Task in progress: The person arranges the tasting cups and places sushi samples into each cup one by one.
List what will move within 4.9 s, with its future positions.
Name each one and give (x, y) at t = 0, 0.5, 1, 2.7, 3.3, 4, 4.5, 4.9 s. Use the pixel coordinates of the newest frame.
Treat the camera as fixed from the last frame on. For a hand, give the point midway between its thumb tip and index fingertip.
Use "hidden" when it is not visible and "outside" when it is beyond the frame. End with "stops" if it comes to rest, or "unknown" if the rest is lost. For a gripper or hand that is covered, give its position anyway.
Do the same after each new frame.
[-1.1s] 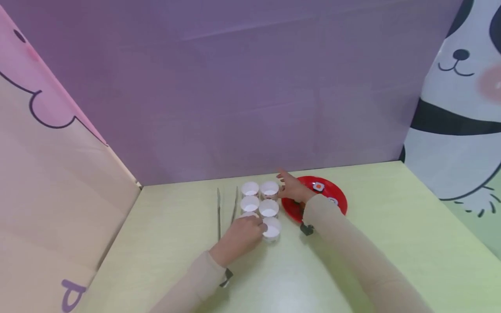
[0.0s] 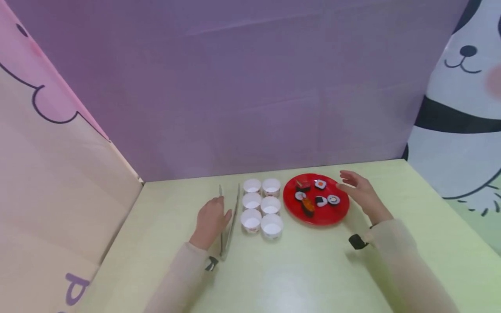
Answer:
metal serving tongs: (229, 222) (228, 221) (228, 220) (214, 206) (241, 193) (278, 209) (284, 213) (287, 215)
left hand: (228, 204) (226, 209) (231, 226) (211, 213) (236, 203) (270, 219) (276, 222) (277, 226)
right hand: (340, 177) (347, 186) (346, 195) unknown

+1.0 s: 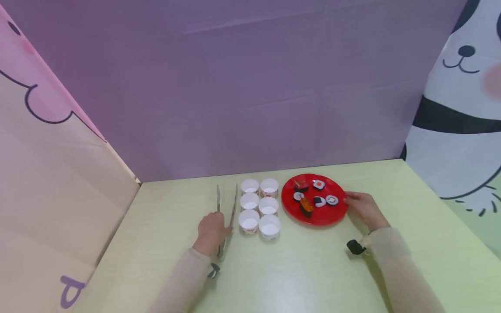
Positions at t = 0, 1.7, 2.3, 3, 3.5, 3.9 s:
metal serving tongs: (225, 221) (212, 207) (238, 194) (276, 210) (282, 214) (285, 216)
left hand: (229, 227) (208, 214) (233, 204) (268, 220) (274, 223) (276, 226)

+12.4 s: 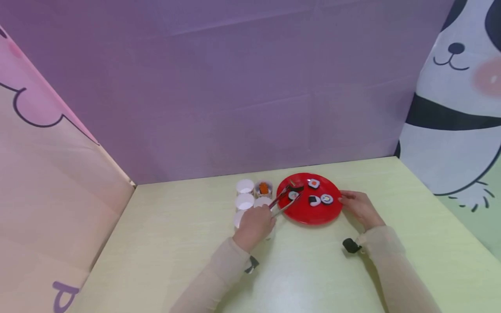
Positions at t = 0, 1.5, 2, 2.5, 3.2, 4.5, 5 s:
metal serving tongs: (279, 204) (278, 206) (274, 205) (264, 200) (245, 195) (230, 196) (231, 195)
small round maki roll: (294, 196) (295, 197) (292, 193) (283, 187) (261, 181) (245, 183) (246, 184)
left hand: (271, 219) (269, 220) (266, 217) (258, 213) (239, 206) (224, 210) (224, 208)

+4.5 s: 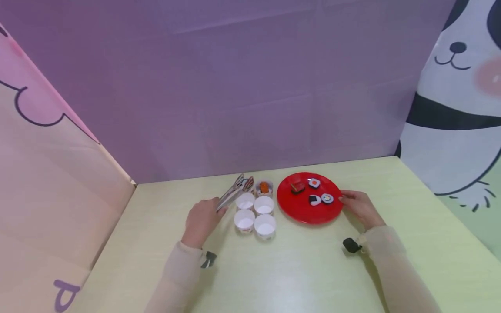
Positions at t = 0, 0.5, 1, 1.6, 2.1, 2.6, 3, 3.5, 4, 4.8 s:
metal serving tongs: (231, 196) (232, 194) (232, 193) (232, 191) (232, 191) (249, 191) (262, 191) (274, 195) (280, 196) (282, 195)
left hand: (225, 209) (225, 208) (225, 205) (225, 203) (225, 203) (242, 202) (255, 202) (266, 207) (270, 210) (274, 207)

